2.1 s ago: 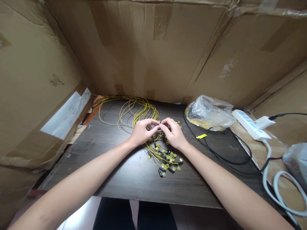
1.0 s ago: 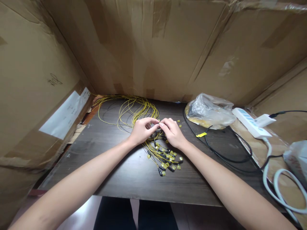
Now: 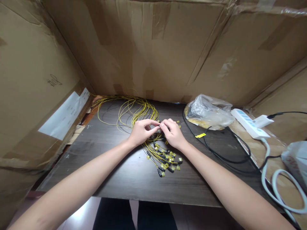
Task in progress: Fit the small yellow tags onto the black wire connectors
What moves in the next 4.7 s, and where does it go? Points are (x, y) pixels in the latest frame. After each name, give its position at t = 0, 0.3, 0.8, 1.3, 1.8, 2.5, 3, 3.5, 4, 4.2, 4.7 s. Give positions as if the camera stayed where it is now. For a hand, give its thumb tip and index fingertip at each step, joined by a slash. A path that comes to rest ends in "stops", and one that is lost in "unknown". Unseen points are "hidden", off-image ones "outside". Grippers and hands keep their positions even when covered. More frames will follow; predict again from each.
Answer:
left hand: (159, 127)/(160, 126) (159, 127)/(160, 126) (159, 126)/(159, 125) (159, 127)/(159, 126) (159, 126)/(160, 126) (158, 126)/(160, 125) (159, 127)/(160, 126) (159, 127)/(161, 125) (157, 127)/(159, 115) (157, 127)/(157, 114) (157, 128)/(159, 117)
right hand: (160, 124)/(163, 131) (160, 124)/(161, 128) (161, 125)/(161, 127) (161, 125)/(161, 129) (160, 125)/(162, 130) (161, 123)/(162, 130) (160, 125)/(161, 128) (160, 123)/(163, 131) (158, 126)/(157, 125) stops

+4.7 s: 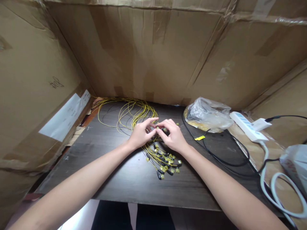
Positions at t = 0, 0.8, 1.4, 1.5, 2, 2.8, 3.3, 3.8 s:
left hand: (156, 130)/(159, 119) (135, 114)/(135, 108) (149, 125)/(151, 124) (146, 129)/(152, 130) (152, 131)/(158, 129) (157, 135)/(160, 131) (158, 130)/(160, 127) (156, 127)/(158, 124)
right hand: (158, 129)/(156, 128) (181, 123)/(178, 121) (178, 124)/(177, 125) (177, 123)/(176, 123) (176, 126)/(174, 126) (164, 129)/(163, 129) (161, 127)/(162, 127) (177, 128)/(176, 128)

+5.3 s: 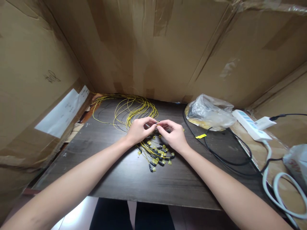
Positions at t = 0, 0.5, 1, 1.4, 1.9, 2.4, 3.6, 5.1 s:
right hand: (157, 126)/(157, 125) (158, 126)/(158, 125) (159, 124)/(158, 126) (158, 126)/(157, 127) (159, 126)/(159, 128) (159, 126)/(160, 130) (160, 125)/(161, 131) (159, 126)/(159, 128)

